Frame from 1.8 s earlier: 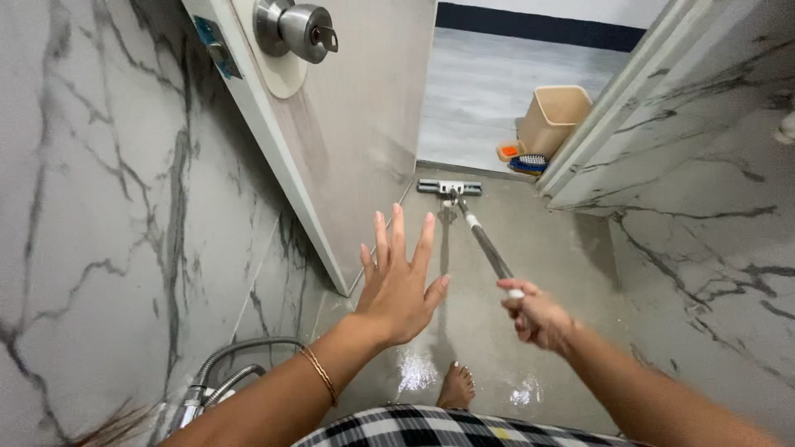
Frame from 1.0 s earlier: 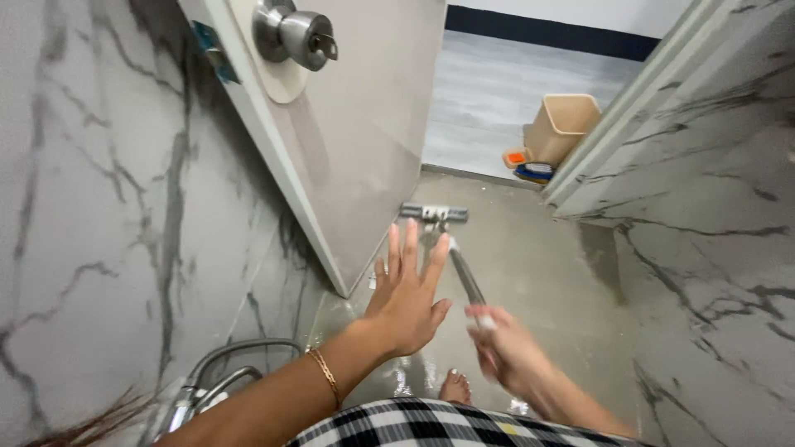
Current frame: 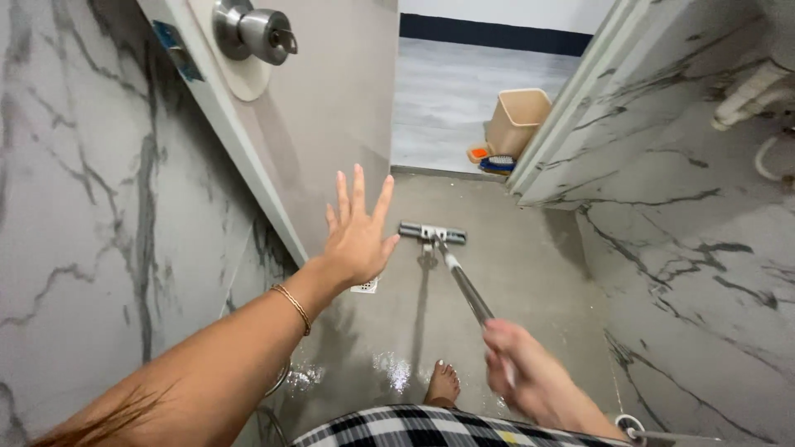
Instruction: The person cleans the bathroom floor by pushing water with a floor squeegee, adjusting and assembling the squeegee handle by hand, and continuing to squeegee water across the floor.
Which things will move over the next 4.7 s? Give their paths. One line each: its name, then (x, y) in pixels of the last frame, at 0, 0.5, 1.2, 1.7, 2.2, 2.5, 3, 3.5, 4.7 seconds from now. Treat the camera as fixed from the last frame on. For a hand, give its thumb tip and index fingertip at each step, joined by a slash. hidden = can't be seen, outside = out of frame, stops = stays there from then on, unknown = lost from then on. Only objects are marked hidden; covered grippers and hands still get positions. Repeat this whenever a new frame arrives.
long-handled floor squeegee: (460, 276) (472, 215) (470, 300) (474, 217) (484, 303) (477, 290) (470, 194) (490, 308) (502, 249)
left hand: (395, 240)/(387, 177) (383, 216)/(378, 151) (404, 241)/(399, 177) (392, 250)/(388, 184) (398, 251)/(394, 187) (398, 246)/(392, 182) (397, 247)/(393, 185) (394, 257)/(387, 195) (434, 191)/(420, 140)
right hand: (495, 338)/(496, 330) (507, 237)/(506, 231) (501, 375)/(499, 358) (495, 237)/(494, 230) (532, 393)/(529, 373) (513, 368)/(508, 353) (492, 193)/(492, 194) (561, 412)/(539, 376) (550, 279)/(545, 271)

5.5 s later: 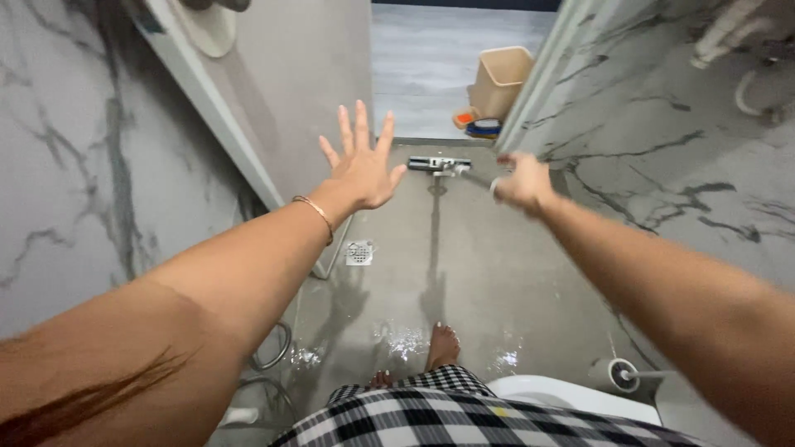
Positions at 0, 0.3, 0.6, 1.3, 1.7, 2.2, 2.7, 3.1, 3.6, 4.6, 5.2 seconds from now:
long-handled floor squeegee: (472, 178) (459, 174) (467, 217) (465, 152) (466, 194) (450, 208) (445, 168) (460, 250) (442, 192) (424, 248) (435, 196)
left hand: (403, 170)/(387, 113) (406, 186)/(400, 125) (405, 198)/(404, 137) (391, 181)/(387, 117) (381, 197)/(377, 131) (374, 213)/(369, 151) (373, 212)/(367, 148) (375, 211)/(371, 147) (372, 210)/(365, 147) (368, 220)/(359, 157) (371, 225)/(363, 162)
right hand: (496, 192)/(500, 156) (495, 185)/(486, 185) (525, 254)/(515, 248) (510, 150)/(491, 88) (528, 219)/(509, 147) (500, 263)/(468, 217) (477, 185)/(468, 157) (535, 297)/(501, 243) (484, 221)/(463, 195) (476, 313)/(454, 300) (502, 210)/(478, 194)

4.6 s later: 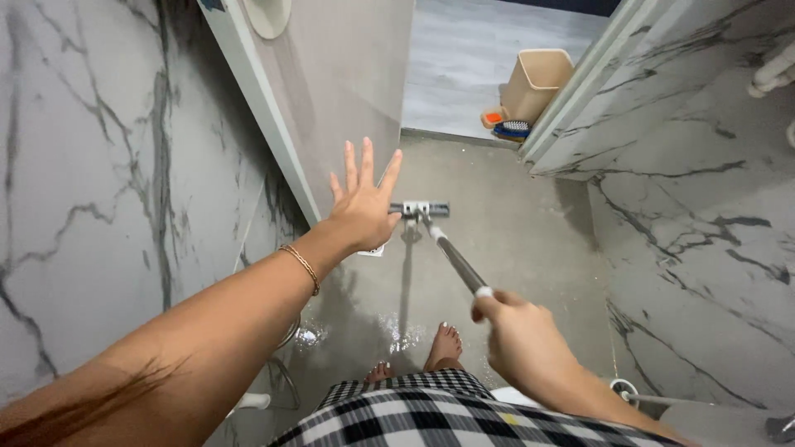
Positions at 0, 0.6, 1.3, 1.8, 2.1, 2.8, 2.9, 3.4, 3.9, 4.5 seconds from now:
long-handled floor squeegee: (453, 256) (469, 202) (444, 215) (466, 192) (487, 261) (487, 165) (491, 176) (517, 269) (529, 176) (544, 270)
left hand: (398, 218)/(397, 153) (401, 225)/(401, 158) (396, 237)/(397, 171) (393, 236)/(396, 170) (415, 234)/(420, 169) (420, 236)/(427, 172) (423, 237)/(432, 171) (440, 248)/(455, 185) (437, 240)/(448, 177) (449, 256)/(467, 194)
right hand: (501, 332)/(478, 315) (539, 227)/(514, 206) (464, 272)/(453, 257) (512, 230)/(498, 215) (567, 345)/(539, 301) (519, 208)/(516, 205) (528, 223)/(527, 218) (575, 350)/(561, 309) (558, 210)/(558, 210) (606, 353)/(594, 322)

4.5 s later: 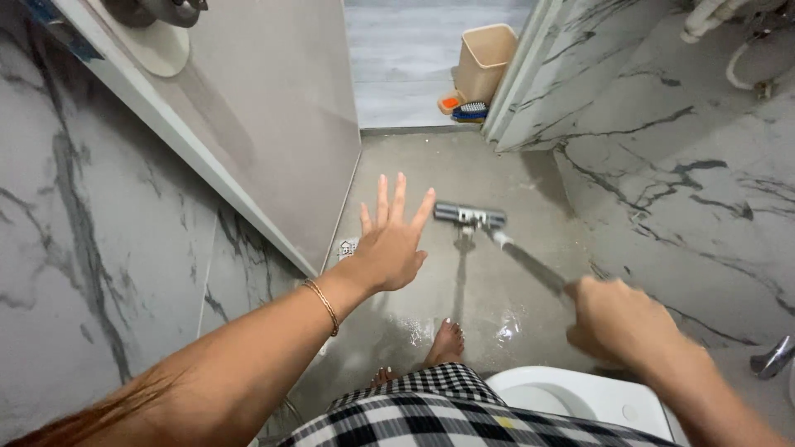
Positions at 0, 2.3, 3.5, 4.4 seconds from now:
long-handled floor squeegee: (519, 255) (607, 68) (524, 99) (586, 148)
left hand: (422, 257)/(428, 192) (641, 31)/(645, 18) (575, 98)/(584, 70) (587, 83)/(575, 46)
right hand: (589, 330)/(575, 299) (634, 65)/(633, 53) (557, 140)/(546, 141) (606, 125)/(605, 126)

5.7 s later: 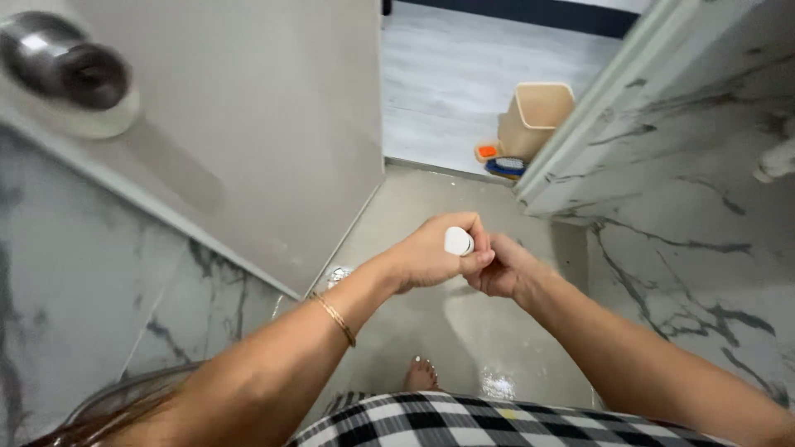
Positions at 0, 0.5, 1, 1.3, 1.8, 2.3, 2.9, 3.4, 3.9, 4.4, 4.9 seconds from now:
long-handled floor squeegee: (462, 246) (366, 331) (367, 338) (491, 317) (652, 264) (622, 222) (575, 274) (585, 302) (650, 282) (607, 290) (684, 268)
left hand: (491, 258)/(478, 257) (356, 326)/(339, 325) (485, 295)/(459, 286) (716, 244)/(657, 242) outside (669, 217)/(741, 168) (566, 211)/(615, 200) (572, 250)/(650, 251) (603, 172)/(668, 168) (594, 211)/(664, 215) (611, 277)/(681, 284)
right hand: (468, 239)/(457, 241) (356, 265)/(359, 274) (416, 225)/(412, 244) (532, 213)/(534, 230) (760, 190)/(737, 200) (668, 223)/(646, 221) (582, 274)/(574, 264) (598, 339)/(585, 327) (678, 308)/(673, 313) (629, 331)/(628, 325) (729, 218)/(711, 233)

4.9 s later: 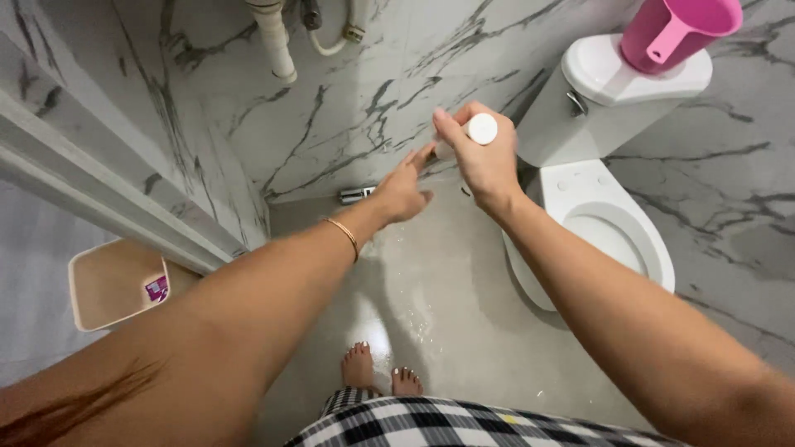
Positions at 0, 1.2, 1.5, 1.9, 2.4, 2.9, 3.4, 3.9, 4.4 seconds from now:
long-handled floor squeegee: (442, 148) (546, 205) (507, 146) (356, 237) (391, 276) (408, 299) (377, 229) (396, 273) (397, 293)
left hand: (427, 192)/(426, 142) (561, 225)/(547, 147) (527, 208)/(489, 109) (482, 238)/(475, 209) (473, 336)/(498, 311) (527, 372)/(542, 352) (453, 273)/(475, 253) (486, 348)/(509, 327) (509, 391)/(533, 376)
right hand: (434, 125)/(446, 137) outside/(614, 2) outside/(597, 4) (411, 258)/(405, 226) (428, 273)/(406, 278) (421, 268)/(404, 267) (414, 250)/(400, 246) (418, 272)/(406, 265) (432, 296)/(421, 285)

